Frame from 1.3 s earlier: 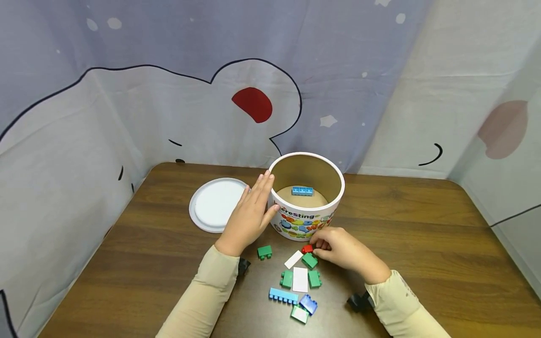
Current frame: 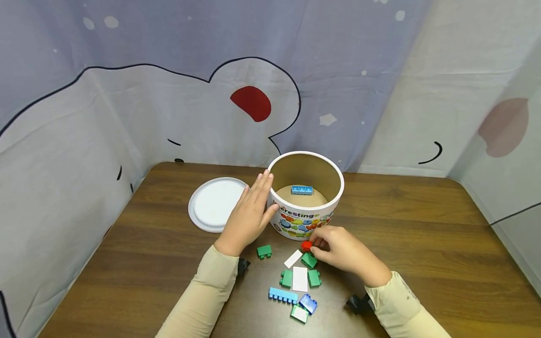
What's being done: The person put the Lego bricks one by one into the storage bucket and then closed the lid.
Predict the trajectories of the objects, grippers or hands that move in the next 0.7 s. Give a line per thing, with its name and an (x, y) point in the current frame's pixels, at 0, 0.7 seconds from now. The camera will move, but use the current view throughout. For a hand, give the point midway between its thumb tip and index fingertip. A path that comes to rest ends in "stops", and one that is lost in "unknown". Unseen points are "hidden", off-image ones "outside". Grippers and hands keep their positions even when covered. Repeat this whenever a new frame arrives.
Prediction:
small red Lego brick: (306, 246) (307, 229)
right hand: (308, 246) (310, 231)

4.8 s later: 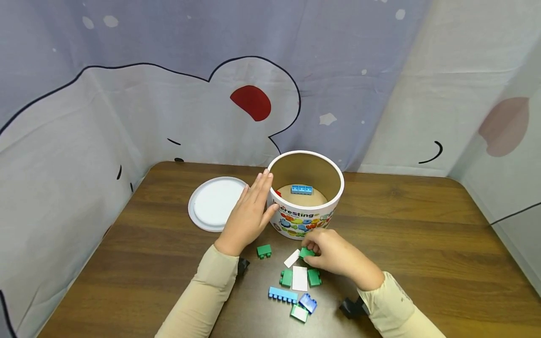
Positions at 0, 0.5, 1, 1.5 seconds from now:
green Lego brick: (307, 253) (302, 242) (307, 204) (298, 179)
right hand: (302, 252) (298, 241) (305, 204) (295, 179)

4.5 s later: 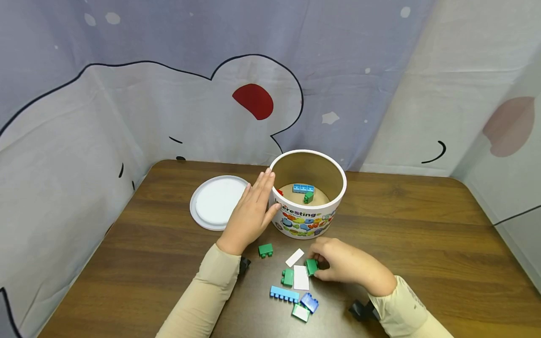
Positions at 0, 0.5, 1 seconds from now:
green Lego brick: (312, 267) (305, 245) (310, 206)
right hand: (309, 266) (304, 245) (310, 209)

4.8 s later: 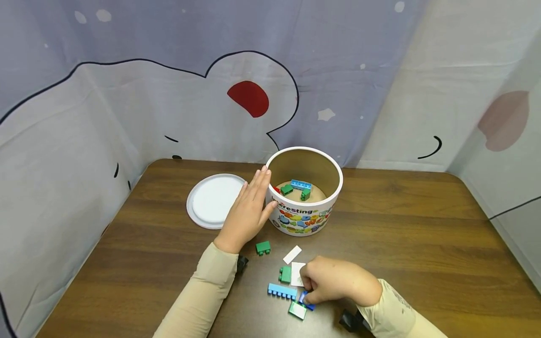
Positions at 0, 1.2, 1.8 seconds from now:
dark blue Lego brick: (306, 300) (302, 271) (297, 238)
right hand: (306, 294) (302, 270) (296, 239)

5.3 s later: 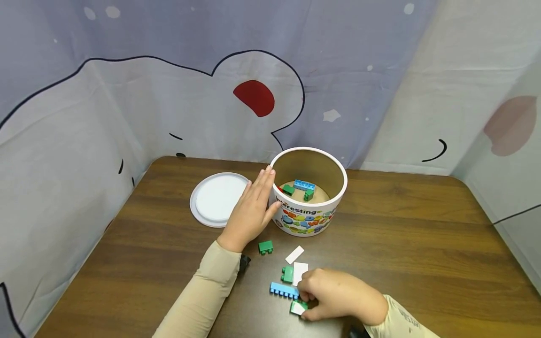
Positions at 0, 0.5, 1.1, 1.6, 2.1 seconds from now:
green Lego brick: (298, 308) (299, 305) (299, 278) (303, 241) (308, 199)
right hand: (305, 306) (306, 302) (305, 277) (309, 243) (313, 202)

